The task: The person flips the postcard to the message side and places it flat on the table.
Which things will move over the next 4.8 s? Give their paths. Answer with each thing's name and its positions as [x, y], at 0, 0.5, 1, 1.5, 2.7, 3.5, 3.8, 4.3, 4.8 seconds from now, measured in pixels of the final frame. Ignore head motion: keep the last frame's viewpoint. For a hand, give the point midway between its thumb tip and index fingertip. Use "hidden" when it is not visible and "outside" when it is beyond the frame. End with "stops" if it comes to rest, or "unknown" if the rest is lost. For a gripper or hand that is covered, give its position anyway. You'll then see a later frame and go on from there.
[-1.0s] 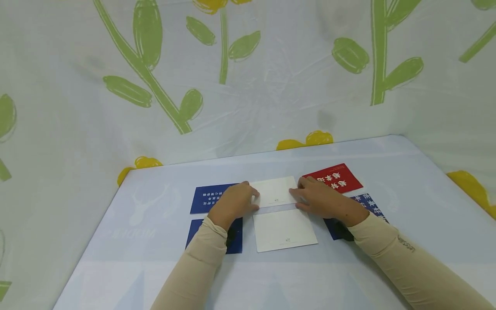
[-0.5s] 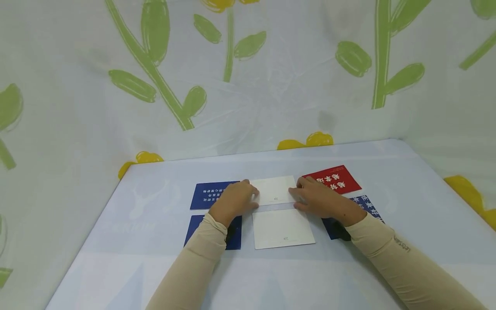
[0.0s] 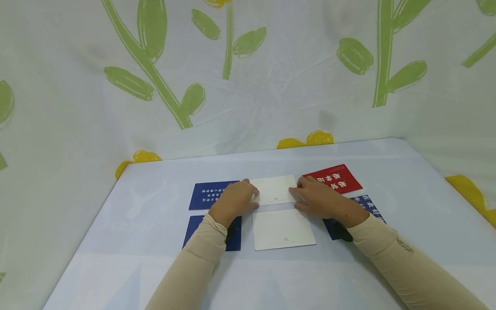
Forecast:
red postcard with white back: [332, 182] [332, 182] [332, 182] [332, 182] [330, 182] [330, 181] [331, 181] [329, 180] [327, 172]
left hand: [257, 201] [258, 201] [257, 200] [257, 200] [258, 200] [302, 189] [304, 192] [307, 191] [306, 181]
right hand: [291, 202] [295, 194] [321, 179] [332, 180] [329, 183] [330, 181] [332, 181] [332, 178] [331, 169]

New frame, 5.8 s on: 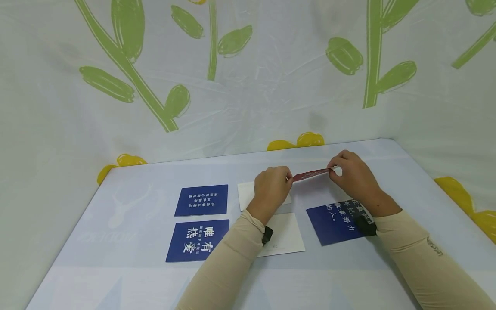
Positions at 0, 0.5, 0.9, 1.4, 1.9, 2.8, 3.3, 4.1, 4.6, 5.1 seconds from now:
red postcard with white back: [312, 174] [312, 174] [313, 177] [313, 180] [312, 183] stops
left hand: [290, 180] [294, 181] [297, 185] [299, 191] [298, 195] [297, 198] stops
right hand: [330, 172] [332, 173] [331, 181] [328, 186] [324, 191] [324, 193] [323, 193] stops

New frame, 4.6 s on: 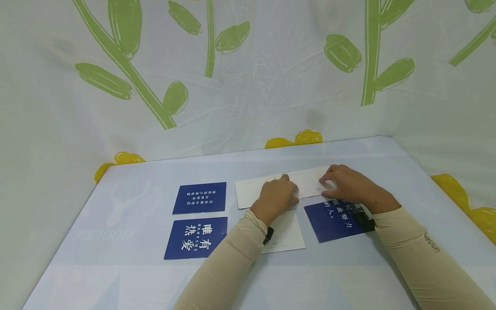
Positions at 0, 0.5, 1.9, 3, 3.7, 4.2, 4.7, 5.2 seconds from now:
left hand: [296, 198] [297, 197] [296, 199] [318, 213] stops
right hand: [322, 190] [318, 189] [330, 216] [333, 215] [336, 213] stops

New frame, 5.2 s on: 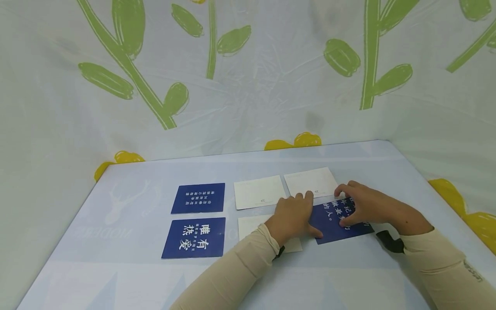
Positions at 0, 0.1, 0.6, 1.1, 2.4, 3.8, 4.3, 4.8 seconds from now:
blue postcard with rows of medium characters: [339, 220] [339, 220] [337, 217] [332, 216] [328, 205] [330, 210] [330, 214] [331, 216]
left hand: [315, 219] [315, 220] [313, 215] [308, 218] [305, 210] [302, 217] [303, 223] [304, 222]
right hand: [336, 214] [336, 214] [337, 212] [335, 210] [347, 203] [344, 216] [337, 222] [335, 221]

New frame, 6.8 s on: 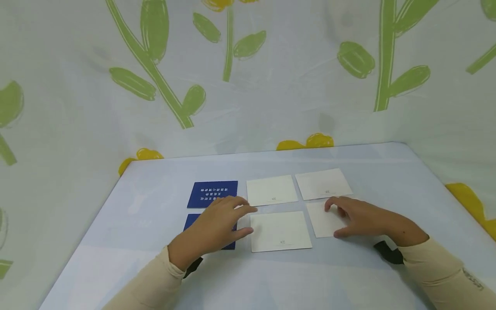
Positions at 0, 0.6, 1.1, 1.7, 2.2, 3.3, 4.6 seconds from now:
left hand: [254, 222] [224, 236] [224, 238] [219, 238] [217, 239] [211, 239] [208, 237]
right hand: [329, 225] [328, 225] [319, 217] [256, 218] [231, 228] [228, 241] [228, 240]

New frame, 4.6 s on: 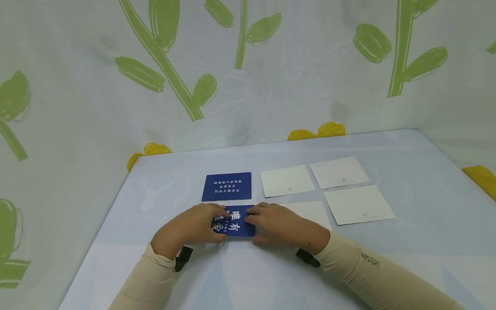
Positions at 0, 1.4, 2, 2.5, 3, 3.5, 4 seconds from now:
blue postcard with four large characters: [229, 221] [229, 213] [227, 207] [228, 209] [230, 211] [231, 212] [232, 216]
left hand: [226, 230] [220, 221] [209, 216] [207, 210] [210, 205] [213, 200] [215, 208]
right hand: [247, 233] [245, 219] [248, 211] [248, 206] stops

